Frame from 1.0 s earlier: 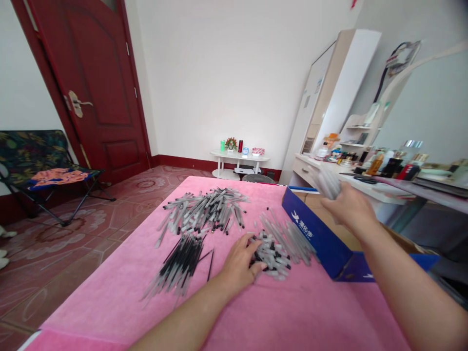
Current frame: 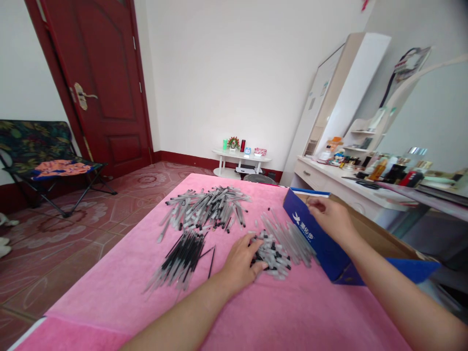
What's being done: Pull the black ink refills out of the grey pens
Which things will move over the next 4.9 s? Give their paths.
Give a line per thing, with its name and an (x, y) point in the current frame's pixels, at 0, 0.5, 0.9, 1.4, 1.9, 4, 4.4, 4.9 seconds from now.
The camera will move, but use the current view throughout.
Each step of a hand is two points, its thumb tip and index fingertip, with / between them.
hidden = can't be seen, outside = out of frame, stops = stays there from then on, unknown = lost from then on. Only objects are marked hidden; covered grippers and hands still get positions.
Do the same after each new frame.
bunch of translucent grey pen barrels: (294, 241) (294, 241) (294, 241) (294, 241) (282, 233) hidden hidden hidden
few translucent grey pen barrels: hidden hidden hidden hidden hidden (279, 220) (275, 212) (284, 200)

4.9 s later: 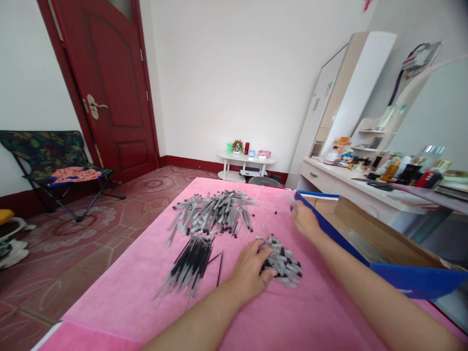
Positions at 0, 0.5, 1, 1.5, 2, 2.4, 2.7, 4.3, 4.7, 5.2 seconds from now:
grey pen barrel: hidden hidden hidden hidden hidden (231, 217) (246, 260) hidden hidden hidden
left hand: (276, 275)/(275, 250) (279, 274)/(276, 250) (226, 208)/(232, 207) (225, 207)/(230, 206) (227, 210)/(231, 207) (230, 221)/(237, 212) (248, 227)/(255, 229) (234, 220)/(236, 219) (225, 214)/(228, 211) (225, 214)/(228, 211)
right hand: (296, 209)/(296, 207) (339, 212)/(343, 213) (247, 259)/(244, 248) (255, 246)/(257, 243) (244, 235)/(245, 235) (263, 230)/(258, 228) (264, 220)/(262, 220) (326, 215)/(327, 218) (248, 240)/(233, 229) (249, 241)/(245, 242)

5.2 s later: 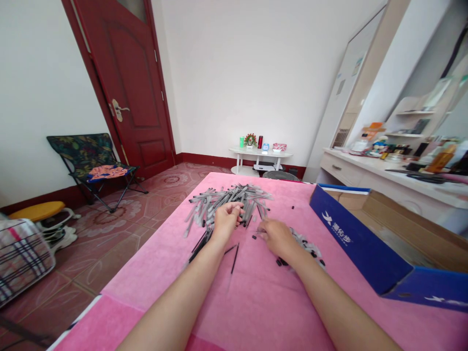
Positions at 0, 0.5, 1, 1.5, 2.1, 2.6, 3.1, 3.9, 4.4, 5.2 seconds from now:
grey pen: hidden hidden hidden (258, 213) (259, 212) (249, 210) (263, 210) (245, 204) (236, 205) (244, 205)
left hand: (240, 207)/(243, 205) (238, 207)/(242, 204) (236, 205)/(241, 202) (232, 201)/(236, 198) (237, 204)/(241, 201) (247, 199)/(253, 198) (252, 216)/(258, 215) (246, 206)/(246, 214) (231, 196)/(231, 193) (246, 198)/(244, 199)
right hand: (266, 236)/(262, 236) (260, 221)/(252, 218) (263, 240)/(259, 234) (271, 246)/(268, 249) (267, 216)/(266, 218) (256, 211)/(254, 216) (274, 203)/(274, 205) (292, 203)/(292, 200) (259, 213)/(253, 224) (257, 216)/(262, 220)

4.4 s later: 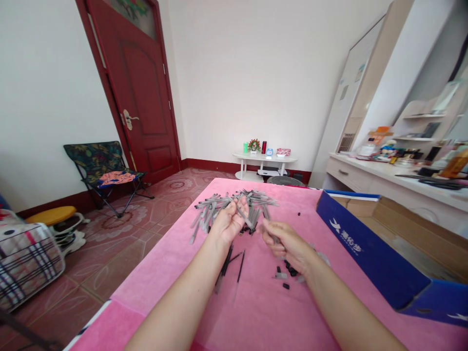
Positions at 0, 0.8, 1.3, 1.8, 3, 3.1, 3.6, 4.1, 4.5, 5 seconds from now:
grey pen: (241, 213) (250, 213) (252, 212) (250, 213) (251, 215) (249, 215) (231, 201) (244, 209) (252, 213) (226, 200)
left hand: (236, 203)/(236, 200) (252, 205)/(250, 206) (253, 206)/(250, 207) (251, 206)/(248, 206) (251, 208)/(249, 209) (247, 206)/(246, 208) (232, 196)/(234, 196) (243, 202)/(244, 202) (258, 209)/(257, 209) (231, 196)/(230, 197)
right hand: (265, 221)/(259, 232) (263, 224)/(268, 228) (264, 220)/(267, 228) (266, 219)/(269, 232) (263, 229)/(272, 234) (267, 227)/(275, 231) (285, 242)/(289, 247) (298, 243)/(296, 242) (264, 228)/(267, 238) (301, 231)/(305, 236)

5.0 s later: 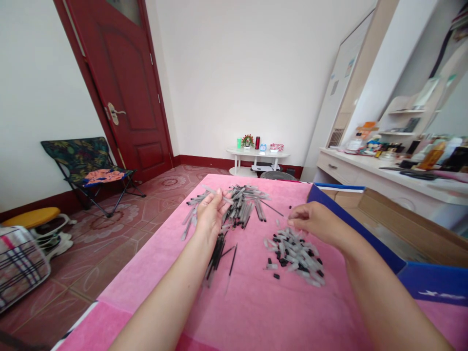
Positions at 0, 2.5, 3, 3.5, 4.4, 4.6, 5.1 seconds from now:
grey pen: (260, 211) (260, 211) (260, 211) (259, 212) (269, 211) (260, 217) (247, 206)
left hand: (221, 191)/(221, 192) (250, 234)/(251, 236) (253, 239)/(253, 238) (247, 223)/(251, 215) (264, 214)/(266, 226) (257, 207)/(265, 207) (249, 201)/(252, 200)
right hand: (290, 223)/(294, 228) (300, 205)/(300, 207) (264, 227)/(260, 220) (265, 222)/(263, 219) (266, 207)/(266, 214) (260, 211)/(260, 221) (257, 213)/(251, 232)

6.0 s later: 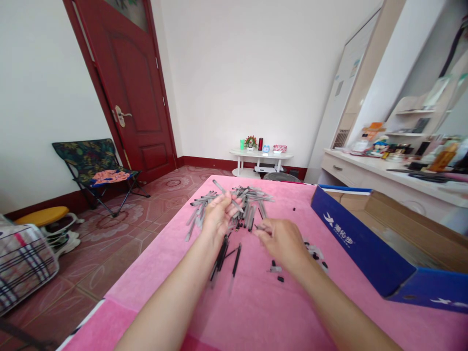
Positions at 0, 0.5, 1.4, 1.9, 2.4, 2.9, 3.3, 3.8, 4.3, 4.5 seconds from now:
grey pen: (227, 196) (261, 215) (261, 216) (261, 217) (261, 217) (260, 218) (260, 219) (259, 210) (260, 218) (268, 204)
left hand: (233, 194)/(232, 197) (255, 219)/(258, 218) (251, 215)/(255, 218) (252, 217)/(257, 220) (252, 218)/(256, 221) (252, 218)/(255, 222) (252, 219)/(255, 223) (253, 211)/(257, 219) (253, 206)/(268, 223) (250, 202)/(260, 193)
right hand: (256, 230)/(264, 239) (276, 206)/(275, 217) (274, 209)/(276, 223) (273, 212)/(278, 225) (271, 218)/(274, 216) (271, 215)/(278, 226) (270, 216)/(277, 228) (277, 213)/(279, 215) (277, 209)/(279, 216) (279, 207)/(278, 210)

